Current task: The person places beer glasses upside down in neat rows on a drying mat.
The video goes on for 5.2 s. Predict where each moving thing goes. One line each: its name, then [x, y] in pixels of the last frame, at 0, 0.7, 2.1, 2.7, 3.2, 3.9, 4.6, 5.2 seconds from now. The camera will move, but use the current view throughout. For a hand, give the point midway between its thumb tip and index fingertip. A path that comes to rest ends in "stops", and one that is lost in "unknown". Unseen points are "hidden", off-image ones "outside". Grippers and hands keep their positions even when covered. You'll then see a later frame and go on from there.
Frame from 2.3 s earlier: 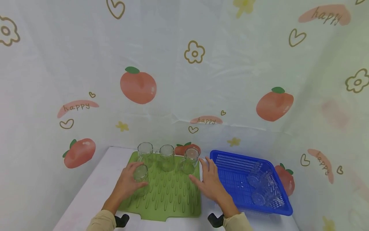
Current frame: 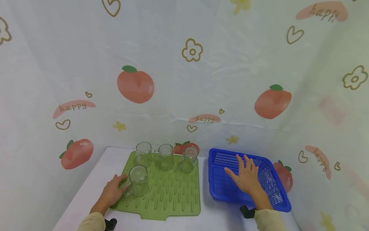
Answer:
clear glass beer mug: [266, 189] [266, 189] [266, 189] [266, 189] [266, 189] [261, 187] [255, 182] [246, 173]
right hand: [231, 163] [240, 163] [253, 173] [262, 179] [264, 180] [265, 180] [256, 172] [248, 166]

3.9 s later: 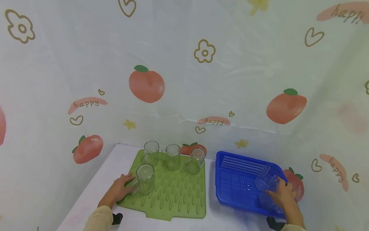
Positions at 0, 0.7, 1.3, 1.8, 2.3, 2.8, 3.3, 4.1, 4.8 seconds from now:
clear glass beer mug: [271, 194] [265, 189] [256, 179] [248, 171] [239, 168] [230, 167] [222, 168] [207, 170] [194, 173]
right hand: [275, 187] [265, 178] [256, 172] [253, 165] [248, 162] [239, 160] [232, 160] [216, 163] [203, 166]

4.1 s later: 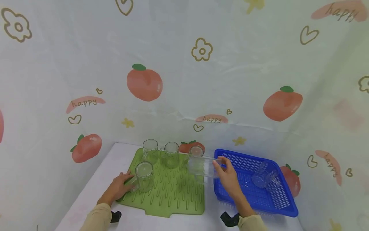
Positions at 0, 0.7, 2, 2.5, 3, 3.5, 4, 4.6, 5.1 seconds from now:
clear glass beer mug: [205, 167] [192, 170] [181, 171] [180, 171] [177, 173] [177, 174] [175, 172] [172, 170] [170, 168]
left hand: [132, 183] [123, 168] [157, 157] [167, 166] [170, 169] [171, 169] [170, 167] [171, 165] [173, 166]
right hand: [214, 160] [201, 164] [192, 165] [189, 166] [186, 167] [186, 170] [189, 171] [199, 166] [200, 167]

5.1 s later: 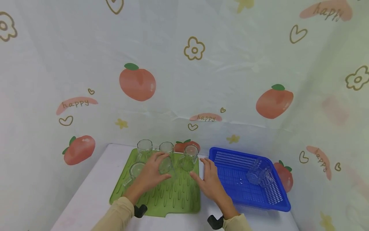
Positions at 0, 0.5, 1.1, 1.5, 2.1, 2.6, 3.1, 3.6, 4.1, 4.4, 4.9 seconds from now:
clear glass beer mug: [165, 168] [166, 173] [166, 176] stops
left hand: [168, 166] [171, 170] [170, 174] [170, 173] [171, 168] [151, 153] [127, 154] [122, 164] [123, 171] [123, 176] [124, 184]
right hand: [195, 166] [202, 164] [212, 162] [216, 162] [218, 162] [223, 162] [231, 162] [238, 162] [243, 162] [247, 162] [253, 162]

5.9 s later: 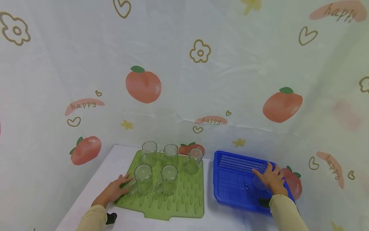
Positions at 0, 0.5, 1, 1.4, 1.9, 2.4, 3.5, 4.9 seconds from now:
clear glass beer mug: [261, 178] [261, 178] [260, 179] [259, 180] [255, 177] [252, 172] [234, 160] [203, 162]
right hand: [261, 168] [263, 170] [263, 173] [262, 174] [256, 171] [254, 169] [239, 159] [212, 162]

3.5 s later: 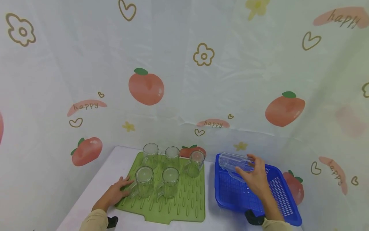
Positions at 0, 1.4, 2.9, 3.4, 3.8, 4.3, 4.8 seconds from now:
clear glass beer mug: [236, 163] [205, 165] [194, 170] [191, 173] [186, 176] stops
left hand: [129, 188] [130, 188] [133, 149] [157, 153] [168, 158] [175, 164] [178, 167]
right hand: [242, 162] [214, 165] [203, 170] [200, 173] [196, 175] [195, 176] [193, 177]

